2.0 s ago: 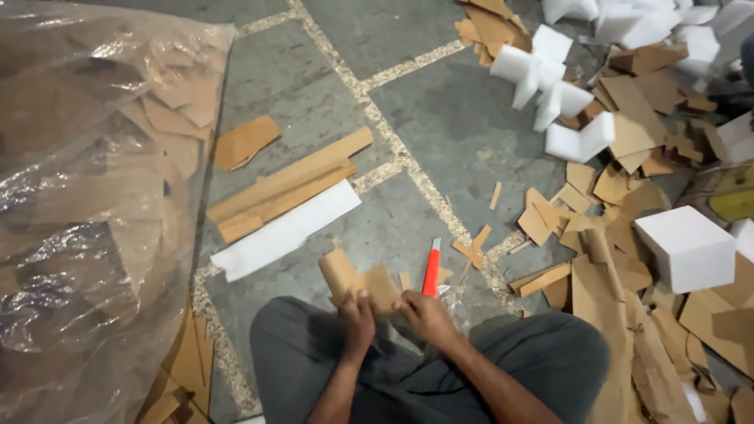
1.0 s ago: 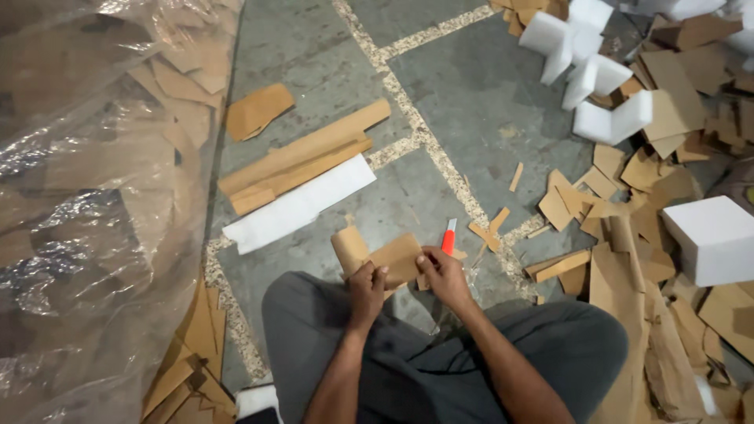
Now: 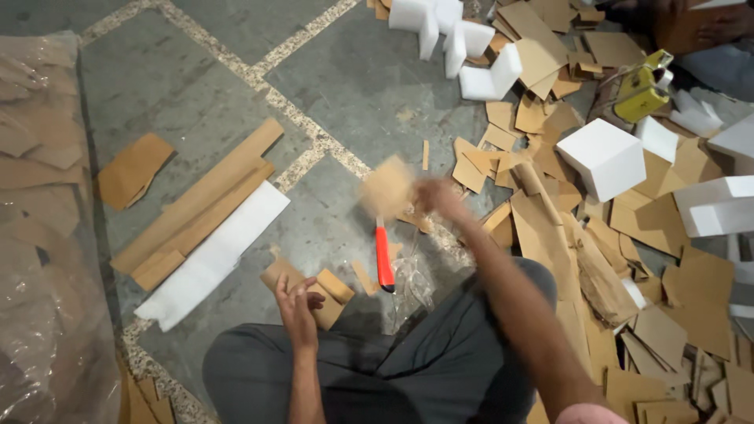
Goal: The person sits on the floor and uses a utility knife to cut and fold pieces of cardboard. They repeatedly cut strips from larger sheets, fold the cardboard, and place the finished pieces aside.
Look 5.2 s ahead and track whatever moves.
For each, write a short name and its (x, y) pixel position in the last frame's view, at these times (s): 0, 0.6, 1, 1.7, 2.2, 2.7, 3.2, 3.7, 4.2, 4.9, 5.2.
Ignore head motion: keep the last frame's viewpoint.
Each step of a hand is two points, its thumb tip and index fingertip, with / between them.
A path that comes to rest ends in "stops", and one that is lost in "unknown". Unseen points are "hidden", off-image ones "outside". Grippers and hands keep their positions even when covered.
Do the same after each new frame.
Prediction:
red utility knife: (384, 256) (384, 256) (384, 256) (384, 256) (384, 256) (384, 256) (384, 256) (384, 256) (384, 256) (359, 243) (364, 248)
L-shaped curled cardboard piece: (309, 294) (307, 295) (307, 298) (298, 288) (312, 274) (313, 259) (294, 260) (296, 261) (303, 256) (278, 262) (282, 266)
left hand: (299, 288)/(284, 274) (285, 294)/(263, 281) (299, 301)/(258, 283) (295, 275)/(285, 253) (301, 271)/(285, 259) (331, 284)/(326, 273) (273, 250)/(273, 240) (320, 237)/(319, 231) (327, 263)/(317, 249) (316, 286)/(304, 255) (318, 284)/(308, 255)
right hand: (418, 184)/(419, 186) (406, 225)/(403, 210) (400, 238)/(397, 222) (345, 296)/(340, 264) (362, 259)/(363, 243) (360, 247)/(356, 235) (340, 293)/(342, 298) (308, 314)/(306, 297) (313, 314)/(304, 307) (376, 270)/(385, 241) (378, 266)/(382, 250)

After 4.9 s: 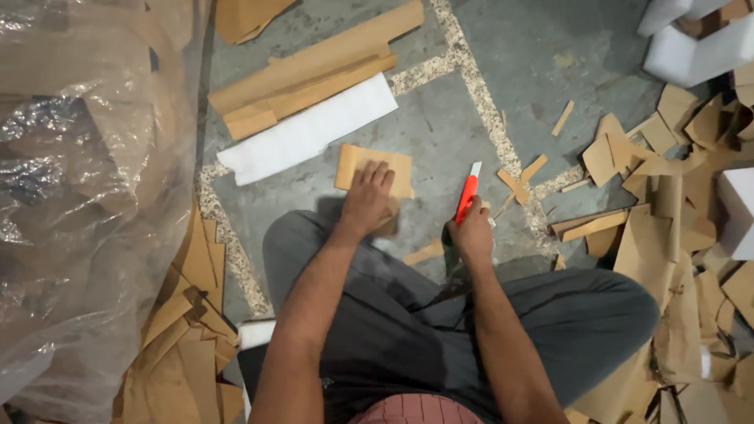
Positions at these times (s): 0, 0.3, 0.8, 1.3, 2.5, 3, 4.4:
red utility knife: (468, 197) (465, 203) (446, 209) (442, 212) (602, 244) (657, 308) (442, 224)
L-shaped curled cardboard piece: (377, 179) (379, 185) (383, 183) (382, 177) (468, 204) (485, 231) (398, 176)
left hand: (387, 211)/(390, 176) (389, 210)/(392, 177) (397, 211)/(398, 164) (401, 209)/(396, 160) (420, 214)/(424, 188) (432, 233)/(448, 214) (404, 208)/(409, 183)
right hand: (452, 222)/(475, 197) (454, 218)/(465, 204) (443, 228)/(451, 213) (444, 236)/(451, 218) (545, 231)/(563, 216) (568, 269)/(591, 255) (427, 227)/(427, 226)

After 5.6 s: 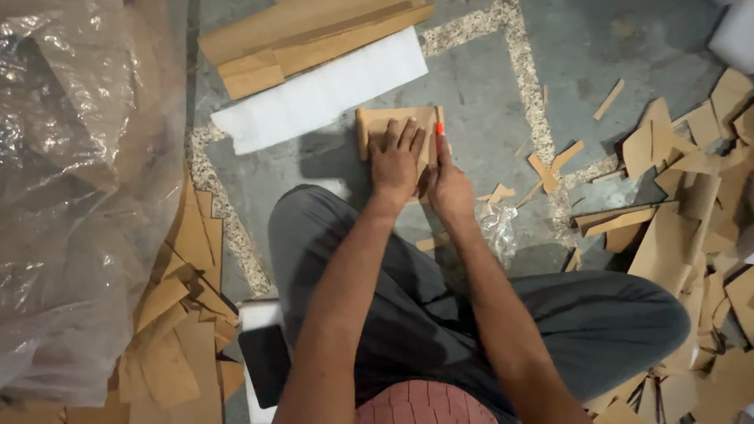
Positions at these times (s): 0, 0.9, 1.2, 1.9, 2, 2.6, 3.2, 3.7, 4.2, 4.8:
red utility knife: (441, 139) (411, 125) (405, 137) (420, 176) (420, 181) (426, 211) (446, 252) (569, 273) outside outside
L-shaped curled cardboard piece: (401, 141) (402, 142) (403, 141) (407, 140) (407, 141) (403, 138) (403, 127) (414, 168) (446, 224) (439, 207)
left hand: (419, 168)/(421, 130) (412, 143)/(423, 117) (411, 145)/(423, 115) (411, 175)/(424, 116) (409, 187)/(423, 117) (403, 181)/(419, 112) (404, 174)/(419, 107) (417, 153)/(417, 129) (432, 196)/(431, 180) (407, 185)/(411, 180)
right hand: (434, 167)/(444, 131) (434, 170)/(441, 135) (436, 176)/(441, 140) (441, 204)/(445, 168) (440, 210)/(445, 173) (438, 233)/(443, 196) (442, 256)/(447, 220) (466, 205)/(491, 182) (468, 182)/(458, 183) (455, 200)/(453, 207)

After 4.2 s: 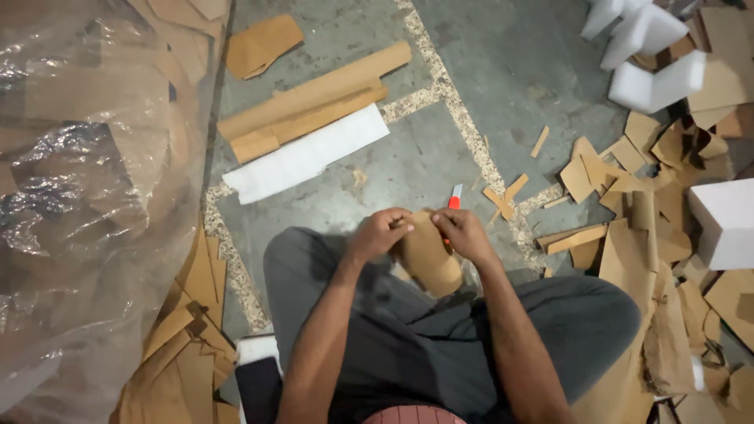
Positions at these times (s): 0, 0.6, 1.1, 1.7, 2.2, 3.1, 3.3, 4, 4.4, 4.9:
L-shaped curled cardboard piece: (426, 252) (419, 239) (400, 208) (404, 207) (421, 222) (412, 227) (415, 225) (399, 226) (389, 225) (388, 224)
left hand: (410, 228)/(409, 217) (389, 222)/(393, 219) (368, 204)/(370, 196) (383, 223)/(379, 216) (425, 258)/(402, 207) (391, 230)/(392, 236) (385, 229)/(390, 239) (376, 223)/(392, 219) (363, 218)/(387, 211) (371, 221)/(390, 216)
right hand: (438, 215)/(432, 219) (431, 232)/(432, 240) (484, 204)/(489, 189) (447, 225)/(439, 210) (446, 229)/(454, 199) (427, 232)/(449, 207) (441, 226)/(484, 209) (423, 243)/(424, 221) (402, 265)/(405, 220) (392, 273)/(398, 222)

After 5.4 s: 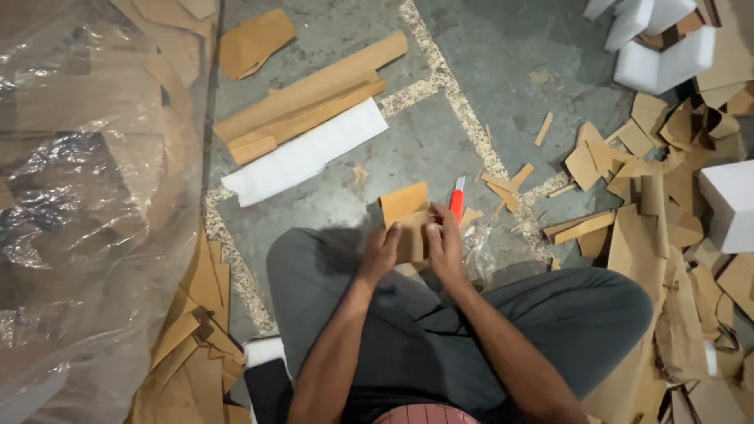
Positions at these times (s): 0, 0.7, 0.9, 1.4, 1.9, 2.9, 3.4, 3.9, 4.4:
L-shaped curled cardboard piece: (406, 220) (415, 227) (415, 226) (404, 221) (406, 224) (418, 240) (429, 221) (415, 224) (401, 232)
left hand: (397, 226)/(402, 228) (404, 226)/(410, 226) (407, 228)/(406, 232) (394, 224)/(396, 229) (396, 225)/(396, 229) (398, 225)/(398, 232) (395, 227)/(411, 220) (389, 226)/(402, 222) (380, 219)/(397, 210)
right hand: (427, 226)/(430, 207) (435, 218)/(430, 224) (436, 218)/(434, 223) (429, 222)/(429, 236) (431, 226)/(429, 237) (428, 236)/(423, 233) (443, 223)/(437, 222) (432, 234)/(433, 219) (410, 258)/(405, 223)

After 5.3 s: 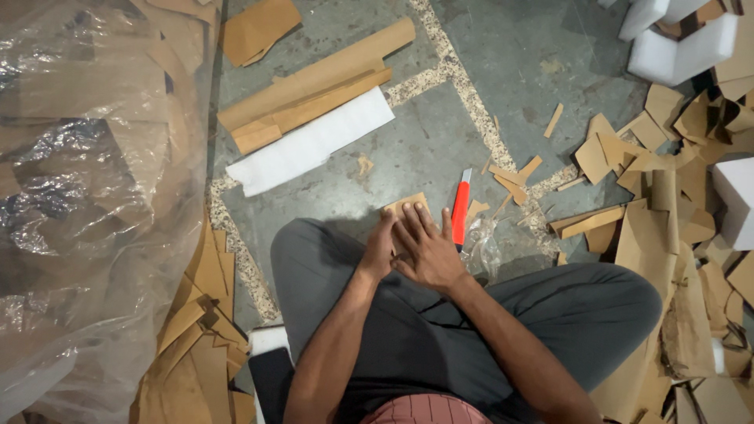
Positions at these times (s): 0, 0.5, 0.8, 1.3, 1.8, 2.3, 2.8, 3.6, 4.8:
L-shaped curled cardboard piece: (406, 212) (419, 225) (428, 236) (427, 235) (418, 226) (406, 219) (427, 237) (408, 217) (422, 203)
left hand: (386, 209)/(414, 206) (402, 217)/(409, 214) (416, 224)/(421, 220) (416, 222)/(417, 222) (400, 215)/(404, 214) (386, 209)/(388, 207) (410, 222)/(413, 223) (385, 208)/(390, 206) (404, 213)/(409, 217)
right hand: (393, 263)/(397, 217) (446, 218)/(444, 199) (449, 212)/(444, 219) (447, 208)/(447, 218) (439, 215)/(438, 228) (429, 222)/(427, 236) (443, 215)/(446, 231) (430, 230)/(430, 240) (443, 216)/(438, 232)

